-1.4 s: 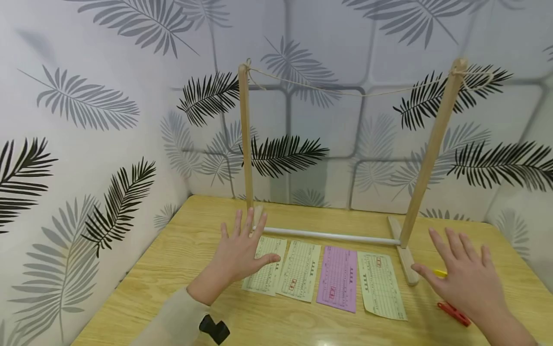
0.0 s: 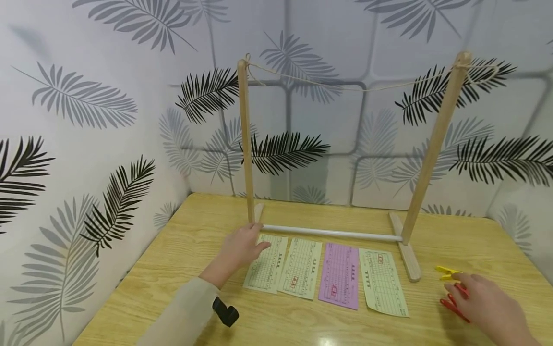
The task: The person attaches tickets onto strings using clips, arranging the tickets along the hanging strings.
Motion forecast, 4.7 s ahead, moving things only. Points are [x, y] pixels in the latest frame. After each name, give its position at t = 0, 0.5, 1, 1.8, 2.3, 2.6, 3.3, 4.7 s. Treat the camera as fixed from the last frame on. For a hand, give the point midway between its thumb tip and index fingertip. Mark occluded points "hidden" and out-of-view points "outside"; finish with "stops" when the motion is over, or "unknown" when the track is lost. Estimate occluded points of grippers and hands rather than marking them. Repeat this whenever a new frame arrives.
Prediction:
pale yellow-green paper ticket: [267, 263] [267, 263] [267, 263] [267, 263] [267, 264] [267, 264] [267, 266] [268, 252]
red plastic clip: [461, 291] [459, 292] [457, 294] [454, 298] [453, 296] [452, 292] [445, 282] [433, 245]
left hand: [269, 230] [266, 231] [268, 231] [268, 232] [269, 232] [268, 233] [265, 233] [263, 217]
right hand: [438, 278] [430, 286] [427, 295] [432, 293] [430, 287] [430, 283] [426, 272] [415, 239]

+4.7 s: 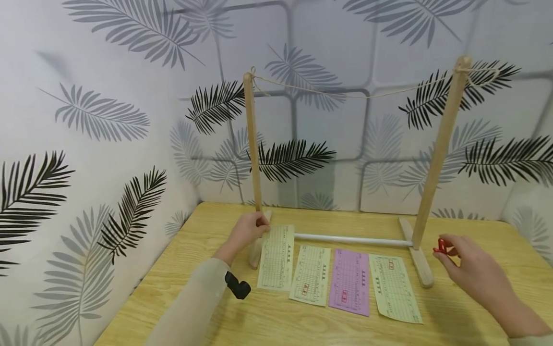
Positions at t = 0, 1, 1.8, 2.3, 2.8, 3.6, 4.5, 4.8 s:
pale yellow-green paper ticket: [276, 258] [276, 225] [274, 205] [277, 193] [281, 186] [277, 166] [276, 145] [276, 137]
red plastic clip: [444, 248] [413, 227] [395, 209] [375, 200] [360, 182] [342, 159] [318, 113] [312, 95]
left hand: [271, 223] [269, 201] [268, 180] [270, 169] [272, 163] [270, 141] [269, 117] [268, 109]
right hand: [425, 243] [398, 224] [383, 205] [366, 200] [353, 183] [334, 160] [312, 119] [310, 100]

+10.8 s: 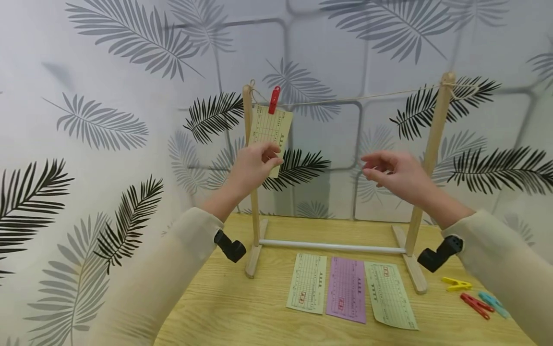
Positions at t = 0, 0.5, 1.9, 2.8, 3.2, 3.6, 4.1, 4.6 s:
left hand: [283, 159] [286, 170] [310, 210] [309, 230] [308, 237] [306, 244] stops
right hand: [357, 167] [370, 184] [418, 228] [444, 255] [455, 269] [461, 281] [464, 287] [468, 292]

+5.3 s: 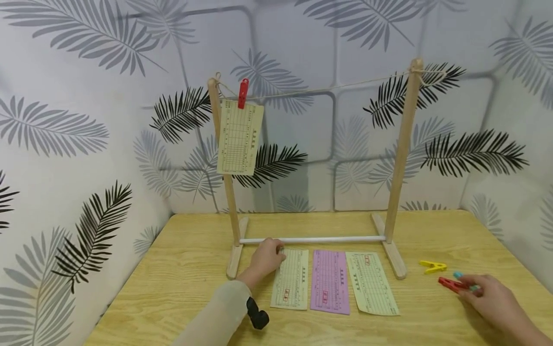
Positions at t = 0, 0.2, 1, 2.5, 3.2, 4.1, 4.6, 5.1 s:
pale yellow-green ticket with red stamp: [290, 279] [292, 280] [292, 280] [293, 273] [288, 264] [286, 249] [284, 236] [283, 232]
red plastic clip: [452, 285] [454, 286] [453, 288] [437, 270] [430, 260] [424, 244] [415, 234] [409, 230]
left hand: [286, 246] [286, 248] [286, 246] [281, 238] [276, 230] [277, 216] [278, 209] [277, 205]
right hand: [444, 277] [445, 281] [444, 283] [428, 266] [422, 256] [416, 241] [410, 232] [402, 227]

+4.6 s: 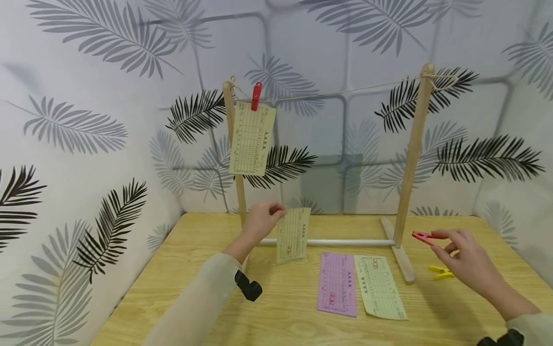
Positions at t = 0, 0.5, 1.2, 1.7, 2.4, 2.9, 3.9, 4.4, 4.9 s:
pale yellow-green ticket with red stamp: [293, 235] [292, 231] [293, 223] [293, 213] [290, 202] [293, 194] [293, 171] [293, 156] [294, 143]
red plastic clip: [425, 237] [419, 233] [404, 221] [394, 204] [371, 193] [361, 172] [342, 141] [337, 125] [331, 105]
left hand: [287, 209] [287, 206] [286, 199] [285, 188] [282, 179] [283, 171] [283, 146] [282, 131] [283, 119]
right hand: [420, 236] [412, 231] [398, 220] [389, 205] [370, 193] [361, 173] [344, 144] [339, 130] [334, 109]

